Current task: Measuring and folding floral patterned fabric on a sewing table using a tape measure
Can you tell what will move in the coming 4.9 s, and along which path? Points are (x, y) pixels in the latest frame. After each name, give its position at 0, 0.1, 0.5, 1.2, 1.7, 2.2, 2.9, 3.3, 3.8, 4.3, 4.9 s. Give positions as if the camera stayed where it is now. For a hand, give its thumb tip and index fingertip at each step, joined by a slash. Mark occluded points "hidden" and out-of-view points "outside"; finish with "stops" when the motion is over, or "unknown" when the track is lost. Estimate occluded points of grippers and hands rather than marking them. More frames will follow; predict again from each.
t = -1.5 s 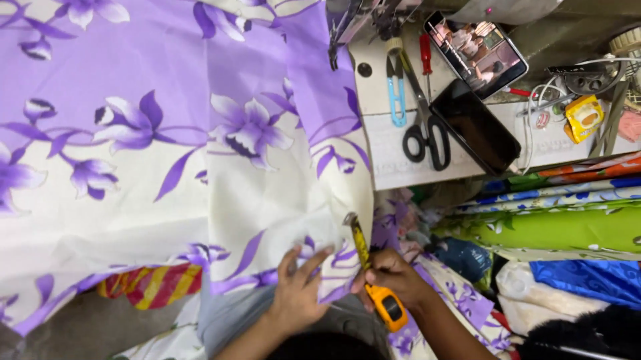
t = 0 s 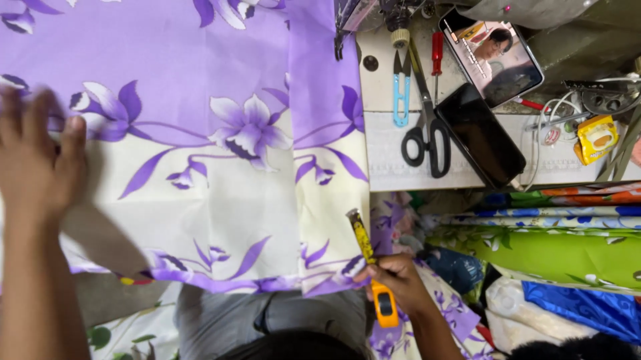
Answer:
purple and cream floral fabric: (190, 135) (186, 129) (190, 115) (225, 88) (186, 100) (169, 116) (180, 111) (189, 108) (208, 94) (218, 96) (217, 101)
orange tape measure: (384, 300) (380, 302) (361, 298) (368, 265) (431, 237) (427, 193) (424, 188) (425, 188) (482, 196) stops
right hand: (368, 269)/(356, 278) (365, 271)/(352, 282) (345, 267)/(338, 284) (357, 252)/(350, 265) (410, 215)/(401, 225) (371, 175)/(387, 194) (365, 173)/(382, 192) (371, 174)/(386, 189) (421, 180)/(438, 197) (421, 174)/(447, 191) (421, 174)/(449, 190)

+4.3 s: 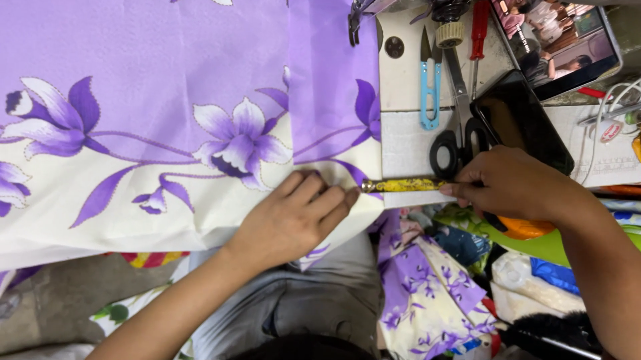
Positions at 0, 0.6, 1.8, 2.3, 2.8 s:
purple and cream floral fabric: (185, 120) (186, 124) (158, 110) (156, 106) (154, 104)
orange tape measure: (521, 224) (517, 226) (361, 231) (355, 222) (353, 210)
left hand: (338, 200)/(354, 189) (337, 201)/(353, 189) (311, 28)/(336, 27) outside outside
right hand: (444, 192)/(475, 214) (443, 191)/(476, 211) (377, 230)/(357, 197) (361, 225)/(352, 191) (364, 214)/(350, 182)

